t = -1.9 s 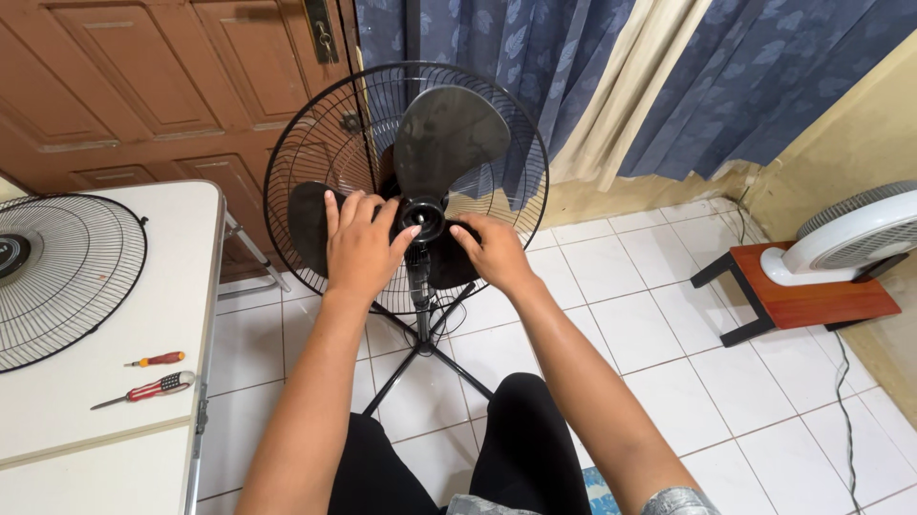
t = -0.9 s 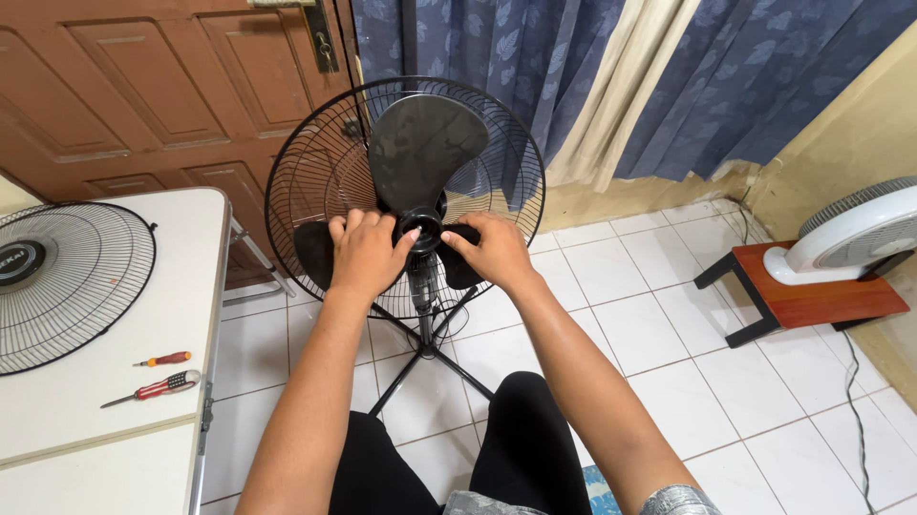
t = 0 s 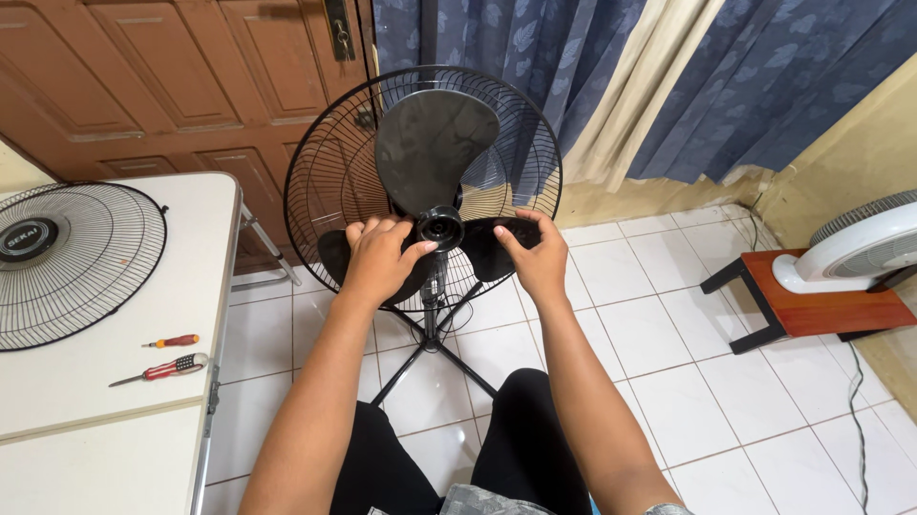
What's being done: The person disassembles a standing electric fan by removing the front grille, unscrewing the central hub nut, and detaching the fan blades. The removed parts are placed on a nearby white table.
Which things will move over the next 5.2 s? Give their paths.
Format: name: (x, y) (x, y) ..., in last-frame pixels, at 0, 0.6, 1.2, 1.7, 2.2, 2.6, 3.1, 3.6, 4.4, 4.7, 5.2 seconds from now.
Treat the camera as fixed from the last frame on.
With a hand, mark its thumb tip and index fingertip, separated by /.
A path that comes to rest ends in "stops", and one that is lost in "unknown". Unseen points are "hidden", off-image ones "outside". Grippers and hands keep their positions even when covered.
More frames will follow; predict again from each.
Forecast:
black three-blade fan propeller: (440, 230) (430, 251) (399, 298) (329, 325) (268, 372) (231, 419) (149, 463) outside outside outside outside
left hand: (431, 246)/(413, 229) (426, 268)/(404, 262) (332, 260)/(350, 264) (249, 327)/(275, 324) (206, 411)/(212, 395) (138, 486)/(135, 464) outside outside outside outside outside
right hand: (497, 230)/(516, 214) (497, 241)/(510, 236) (472, 259)/(488, 243) (438, 332)/(441, 307) (376, 366)/(375, 369) (364, 379)/(368, 384) (319, 373)/(320, 370) (239, 420)/(236, 405) (98, 498)/(76, 490) outside/(30, 511) outside

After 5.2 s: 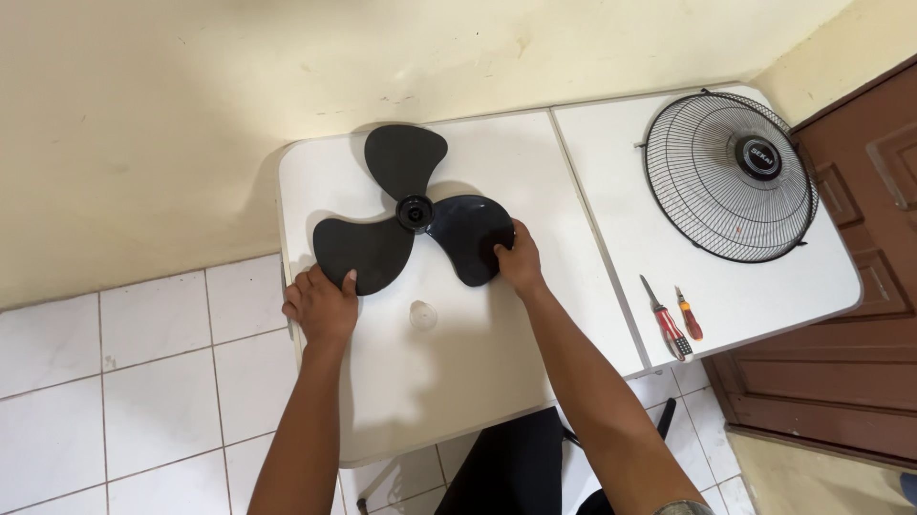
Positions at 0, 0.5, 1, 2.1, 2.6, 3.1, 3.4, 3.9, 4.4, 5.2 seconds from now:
left hand: (354, 278)/(319, 270) (375, 276)/(317, 259) (381, 280)/(323, 259) (370, 279)/(331, 255) (370, 282)/(337, 258) (420, 286)/(405, 261) (511, 308)/(506, 287) (656, 390)/(662, 369) outside outside
right hand: (499, 247)/(506, 220) (490, 236)/(513, 205) (476, 273)/(516, 237) (471, 280)/(502, 240) (475, 279)/(502, 241) (523, 303)/(551, 272) (593, 338)/(626, 312) (744, 462)/(800, 451) outside outside

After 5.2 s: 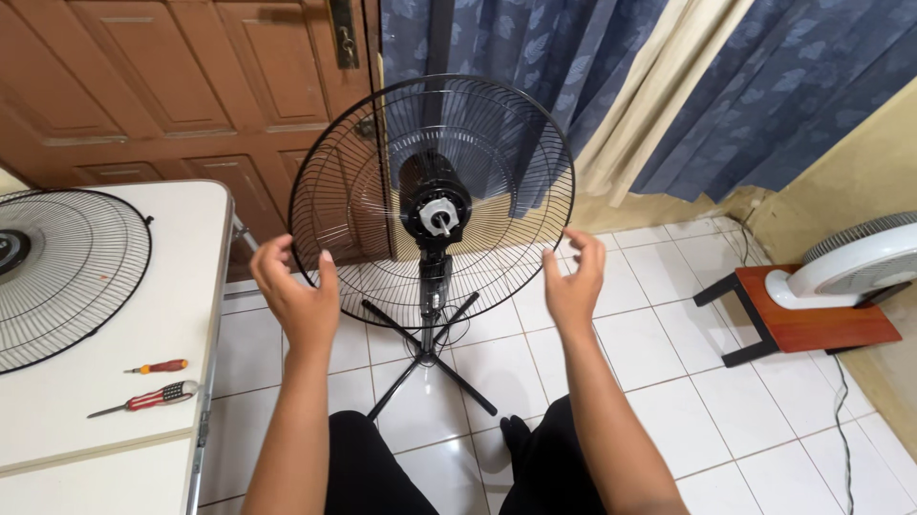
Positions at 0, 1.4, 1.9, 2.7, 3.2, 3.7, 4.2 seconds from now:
black standing fan with rear wire grille: (436, 203) (443, 223) (440, 222) (443, 225) (437, 216) stops
left hand: (326, 255)/(289, 236) (319, 260)/(321, 251) (327, 222)/(308, 206) (336, 194)/(334, 189) (325, 237)/(320, 226) (334, 292)/(329, 280) (333, 287)/(327, 277)
right hand: (545, 251)/(564, 230) (555, 227)/(549, 224) (552, 228)/(545, 226) (495, 267)/(508, 240) (430, 245)/(457, 218) (434, 244)/(454, 222) (444, 249)/(446, 218)

